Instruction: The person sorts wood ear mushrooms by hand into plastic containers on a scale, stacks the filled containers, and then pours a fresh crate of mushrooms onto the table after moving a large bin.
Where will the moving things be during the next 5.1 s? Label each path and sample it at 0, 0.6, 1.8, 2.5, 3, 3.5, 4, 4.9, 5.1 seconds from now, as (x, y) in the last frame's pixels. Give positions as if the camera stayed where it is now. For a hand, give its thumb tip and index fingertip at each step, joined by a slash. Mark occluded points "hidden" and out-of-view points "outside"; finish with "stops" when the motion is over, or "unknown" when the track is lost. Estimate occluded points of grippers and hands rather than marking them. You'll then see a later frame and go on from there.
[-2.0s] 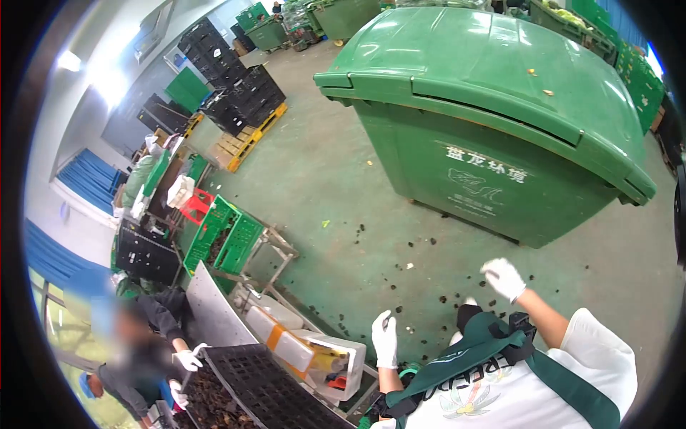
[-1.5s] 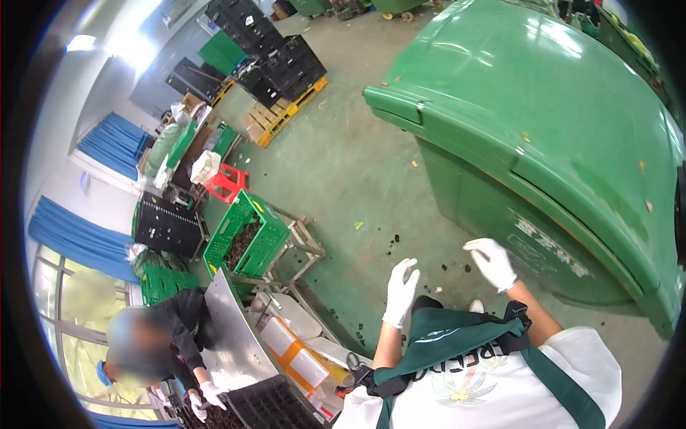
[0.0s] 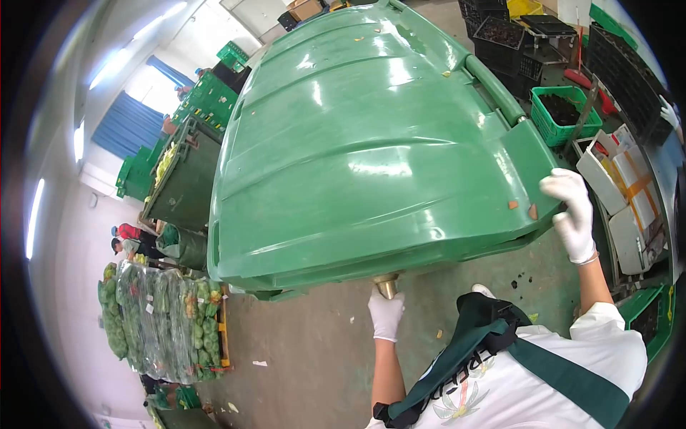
large green wheeled bin: (375, 159) (341, 118) (331, 71) stops
left hand: (400, 291)/(388, 287) (380, 223)/(371, 220) (418, 129)/(417, 137) (568, 61)/(567, 70) (586, 60)/(588, 72) (586, 58)/(586, 69) (598, 52)/(599, 62) (618, 43)/(618, 52) (626, 43)/(626, 52)
right hand: (552, 213)/(549, 191) (486, 110)/(483, 112) (594, 171)/(598, 166) (661, 148)/(662, 152) (648, 180)/(645, 185) (646, 170)/(643, 172) (637, 154)/(633, 152) (664, 122)/(656, 115) unknown

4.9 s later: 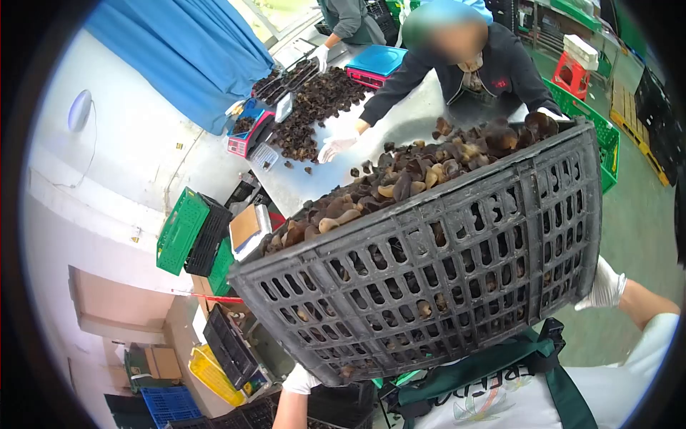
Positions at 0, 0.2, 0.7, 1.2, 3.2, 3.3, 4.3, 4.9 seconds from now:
black plastic crate of mushrooms: (429, 252) (419, 242) (429, 193) (423, 200) hidden hidden (388, 227) (388, 227)
left hand: (290, 327)/(307, 320) (278, 305)/(298, 299) (270, 251)/(290, 284) (267, 252)/(293, 284) outside outside outside outside
right hand: (583, 244)/(559, 263) (581, 249)/(558, 268) (577, 223)/(575, 253) (579, 221)/(575, 261) (374, 406)/(358, 402) (369, 421)/(350, 420) (443, 409)/(448, 405) (387, 354)/(380, 337)

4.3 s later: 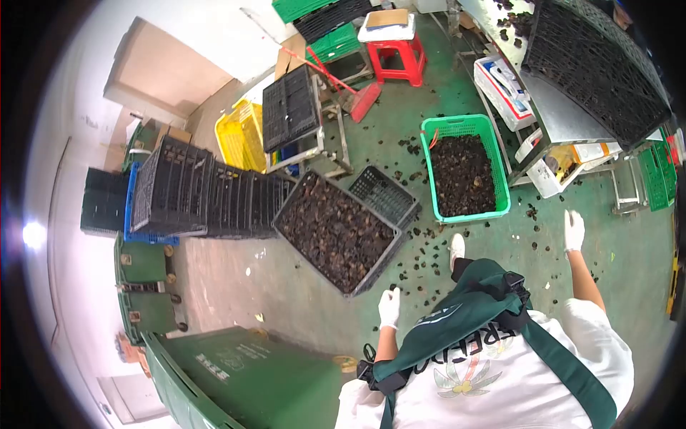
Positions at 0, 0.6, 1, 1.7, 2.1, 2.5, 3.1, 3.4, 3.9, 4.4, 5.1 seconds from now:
left hand: (397, 290)/(394, 299) (387, 228)/(391, 232) (387, 177)/(388, 179) (352, 96)/(354, 101) (363, 81)/(364, 86) (398, 39)/(396, 41) outside outside outside outside outside
right hand: (565, 214)/(568, 214) (530, 140)/(538, 117) (495, 91)/(505, 68) (485, 61)/(507, 48) (484, 58)/(506, 46) (476, 32)/(491, 23) outside outside outside outside outside

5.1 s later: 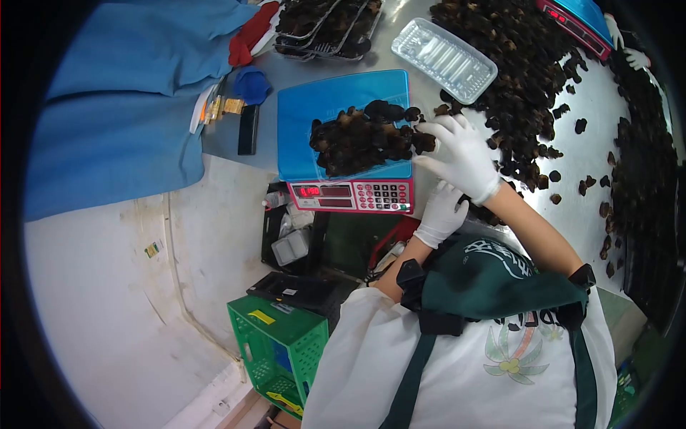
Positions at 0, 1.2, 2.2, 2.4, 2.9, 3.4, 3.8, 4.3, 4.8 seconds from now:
clear plastic mushroom tray: (364, 140) (364, 140) (371, 137) (367, 140) (372, 142) (370, 139) (405, 48) outside outside
handful of wood ear mushrooms: (482, 210) (481, 196) (485, 192) stops
left hand: (462, 202)/(467, 186) (464, 211)/(464, 189) (355, 147)/(344, 119) (335, 142)/(325, 116) (252, 148)/(254, 138) (310, 133)/(314, 130) (343, 57)/(348, 57) (381, 1)/(385, 2) (412, 30)/(417, 24)
right hand: (429, 157)/(429, 130) (497, 199)/(500, 195) (375, 136)/(374, 101) (379, 132)/(374, 101) (469, 142)/(471, 128) (434, 143)/(431, 128) (474, 32)/(463, 27) outside (515, 31)/(510, 20)

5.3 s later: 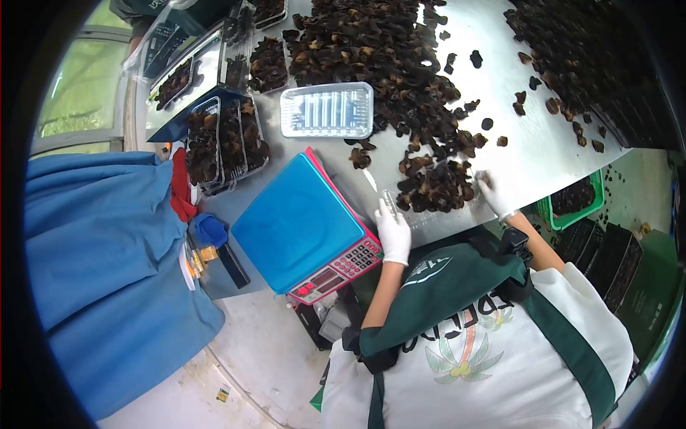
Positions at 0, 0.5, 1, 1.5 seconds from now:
clear plastic mushroom tray: (433, 190) (444, 168) (340, 213) (323, 220)
handful of wood ear mushrooms: (435, 188) (447, 168) (342, 211) (323, 217)
left hand: (399, 216)/(381, 200) (400, 203)/(391, 187) (307, 257)/(296, 247) (268, 325)/(261, 319)
right hand: (481, 180)/(482, 179) (494, 155)/(493, 150) (391, 178)/(386, 170) (441, 125)/(439, 120)

